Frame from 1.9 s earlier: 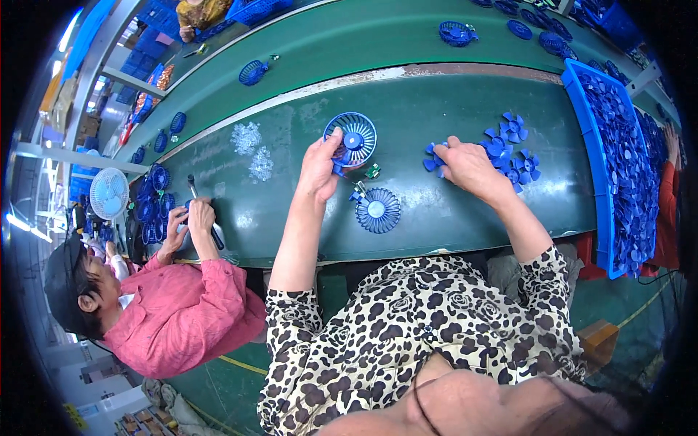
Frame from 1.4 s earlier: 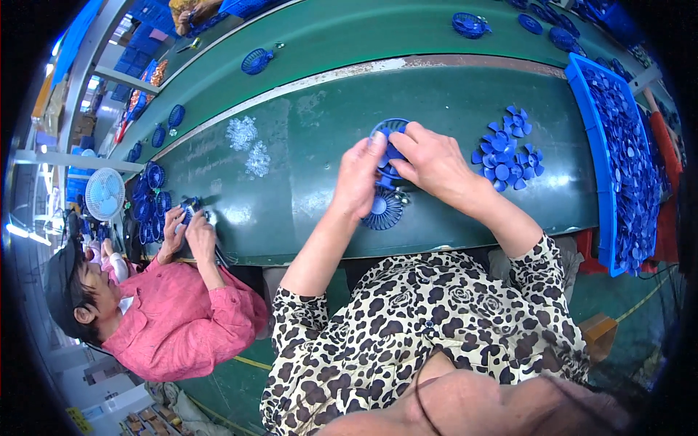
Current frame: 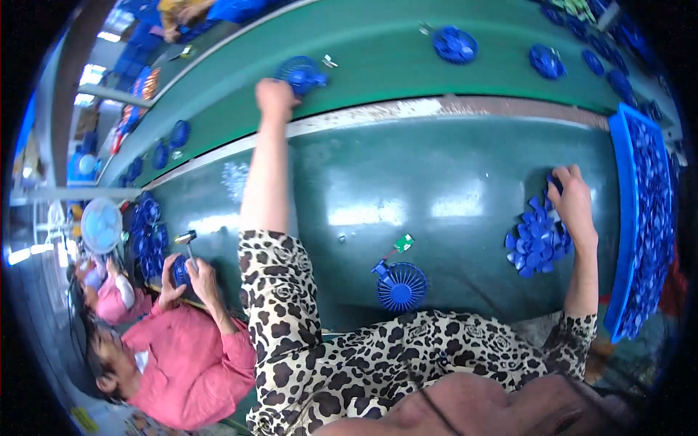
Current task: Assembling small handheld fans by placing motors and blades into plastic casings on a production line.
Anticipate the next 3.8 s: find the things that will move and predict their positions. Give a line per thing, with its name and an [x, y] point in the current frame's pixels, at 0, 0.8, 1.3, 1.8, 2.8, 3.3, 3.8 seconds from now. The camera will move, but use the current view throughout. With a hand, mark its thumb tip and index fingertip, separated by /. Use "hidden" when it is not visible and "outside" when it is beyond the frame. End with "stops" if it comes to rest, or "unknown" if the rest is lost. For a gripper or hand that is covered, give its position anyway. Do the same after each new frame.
blue fan casing with motor: [298, 76] [348, 179] [374, 188] [390, 194] [397, 212] [396, 144] [393, 48]
blue fan blade: [556, 183] [454, 188] [438, 213] [397, 216] [393, 223] [393, 147] [393, 48]
blue fan casing with motor: [401, 287] [401, 287] [401, 287] [401, 287] [401, 287] [401, 287] [337, 232]
left hand: [282, 84]/[284, 85] [342, 176]/[346, 170] [352, 171]/[369, 172] [386, 177]/[385, 166] [401, 190]/[393, 175] [399, 223]/[373, 196] [378, 238]/[381, 223]
right hand: [556, 185]/[558, 176] [457, 171]/[450, 158] [443, 193]/[442, 170] [406, 191]/[408, 174] [435, 194]/[433, 164] [413, 130]/[421, 128] [279, 135]/[277, 127]

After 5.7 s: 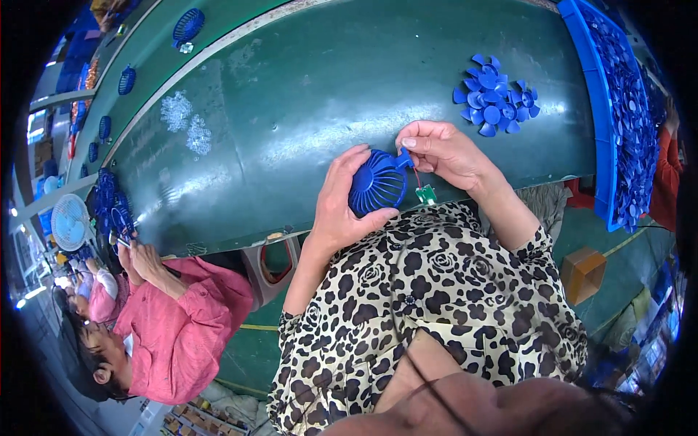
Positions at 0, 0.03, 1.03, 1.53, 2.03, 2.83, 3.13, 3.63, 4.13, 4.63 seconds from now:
blue fan casing with motor: [377, 182] [377, 182] [373, 179] [370, 172] [365, 172] [387, 194] [389, 186] [374, 170] [360, 115] [386, 125]
blue fan blade: hidden hidden hidden hidden hidden hidden hidden [494, 80] [451, 69] [400, 122]
left hand: [393, 210]/[368, 153] [393, 210]/[368, 154] [383, 204]/[368, 154] [370, 184]/[362, 150] [322, 150]/[373, 143] [366, 183]/[364, 166] [368, 176]/[367, 159] [362, 168]/[355, 148] [336, 115]/[347, 109] [362, 129]/[361, 119]
right hand: [407, 140]/[402, 144] [407, 140]/[402, 145] [409, 153]/[399, 149] [408, 152]/[393, 142] [401, 140]/[390, 127] [392, 160]/[383, 152] [399, 152]/[393, 141] [494, 88]/[496, 75] [450, 85]/[451, 55] [377, 142]/[367, 117]

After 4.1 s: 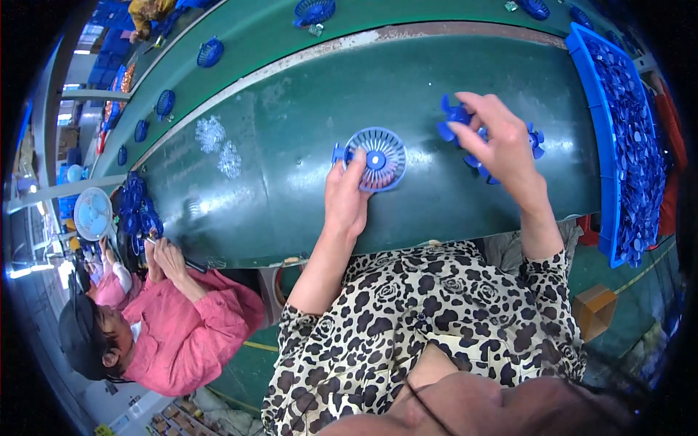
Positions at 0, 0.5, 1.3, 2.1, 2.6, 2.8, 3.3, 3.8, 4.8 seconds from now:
blue fan casing with motor: [375, 159] [399, 170] [380, 164] [383, 176] outside outside outside hidden hidden
blue fan blade: [455, 120] [403, 169] [375, 170] [382, 175] outside outside outside hidden hidden
blue fan casing with motor: [315, 10] [315, 10] [315, 10] [315, 10] [315, 10] [315, 10] outside [368, 126] [365, 119]
blue fan casing with motor: [209, 52] [209, 52] [209, 52] [209, 52] [209, 52] [209, 52] [272, 10] [332, 92] [307, 89]
blue fan casing with motor: [165, 102] [165, 102] [165, 102] [165, 102] [165, 102] [165, 102] [236, 29] [289, 119] [267, 120]
left hand: [357, 155]/[367, 151] [378, 170]/[378, 160] [376, 165]/[369, 152] [385, 167]/[377, 153] [306, 80]/[300, 65] [234, 46]/[227, 36] [281, 33]/[287, 27] [290, 111]/[294, 95] [352, 102]/[362, 105]
right hand: [456, 133]/[457, 105] [390, 182]/[383, 159] [389, 179]/[385, 158] [397, 178]/[399, 159] [453, 32]/[451, 38] [429, 15]/[416, 1] [416, 22]/[411, 19] [405, 160]/[399, 151] [448, 157]/[457, 130]

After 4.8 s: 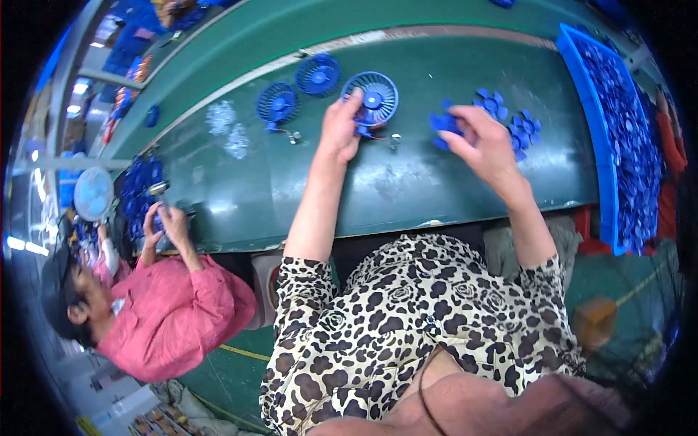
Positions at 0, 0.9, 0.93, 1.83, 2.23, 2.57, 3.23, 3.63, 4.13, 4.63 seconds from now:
blue fan casing with motor: [371, 98] [361, 96] [361, 96] outside stops
blue fan blade: [448, 126] [346, 86] [347, 86] outside stops
blue fan casing with motor: [318, 74] [318, 74] [318, 74] [365, 108] [368, 101] [365, 95] [363, 101] outside stops
blue fan blade: hidden hidden hidden [476, 125] [441, 106] [347, 85] [357, 100] outside stops
blue fan casing with motor: [277, 104] [277, 104] [277, 104] [277, 104] [277, 104] [277, 104] [277, 104] [277, 104] [357, 108] [355, 94]
blue fan blade: hidden hidden hidden [490, 104] [490, 104] [490, 104] [490, 104] [490, 104] [443, 102] [389, 132]
left hand: [359, 90]/[368, 95] [387, 112]/[381, 105] [387, 113]/[382, 105] [353, 103]/[342, 101] [357, 97]/[369, 103] [365, 94]/[383, 101] [391, 108]/[385, 105] [321, 105]/[303, 92] [344, 104]/[332, 98] [344, 100]/[346, 94]
right hand: [448, 138]/[455, 113] [394, 120]/[401, 109] [394, 121]/[402, 113] [480, 139]/[484, 124] [456, 131]/[460, 113] [396, 122]/[397, 105] [394, 117]/[397, 111] [455, 67]/[461, 47] [451, 108]/[447, 96] [405, 150]/[395, 130]

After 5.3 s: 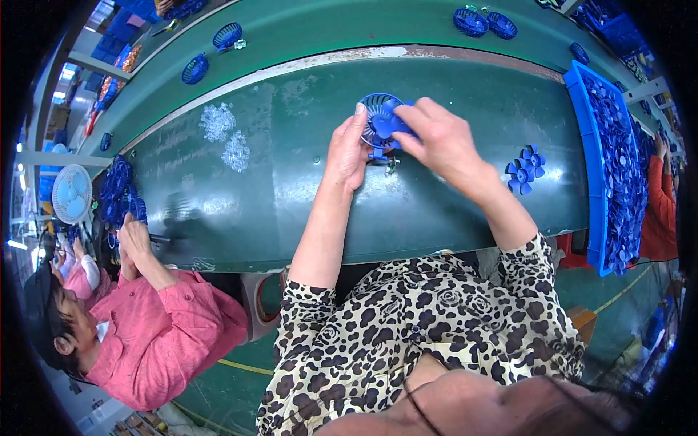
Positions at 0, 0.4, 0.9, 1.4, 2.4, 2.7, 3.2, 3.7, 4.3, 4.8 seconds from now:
blue fan casing with motor: [381, 120] [386, 125] [396, 136] [413, 10] stops
blue fan blade: [387, 123] [384, 126] [395, 135] [413, 10] stops
blue fan casing with motor: [227, 36] [227, 36] [227, 36] [227, 36] [271, 19] [302, 28] [364, 113] [376, 113] [400, 135] [408, 139]
blue fan casing with motor: [195, 69] [195, 69] [195, 69] [195, 69] [235, 45] [280, 34] [337, 116] [318, 129] stops
blue fan blade: [520, 175] [520, 175] [520, 175] [520, 175] [520, 175] [520, 175] [520, 175] [461, 138] [476, 165] [453, 150]
left hand: [359, 106]/[381, 113] [384, 117]/[386, 116] [391, 129]/[389, 125] [377, 120]/[375, 114] [256, 40]/[255, 35] [275, 54]/[279, 43] [332, 134]/[337, 107] [367, 98]/[365, 90] [391, 124]/[397, 128] [399, 125]/[407, 133]
right hand: [403, 137]/[405, 118] [391, 137]/[392, 116] [397, 139]/[405, 133] [513, 125]/[525, 108] [443, 135]/[443, 112] [441, 139]/[440, 116] [461, 104]/[460, 92] [451, 161]/[453, 144] [475, 170]/[480, 157] [452, 168]/[460, 146]

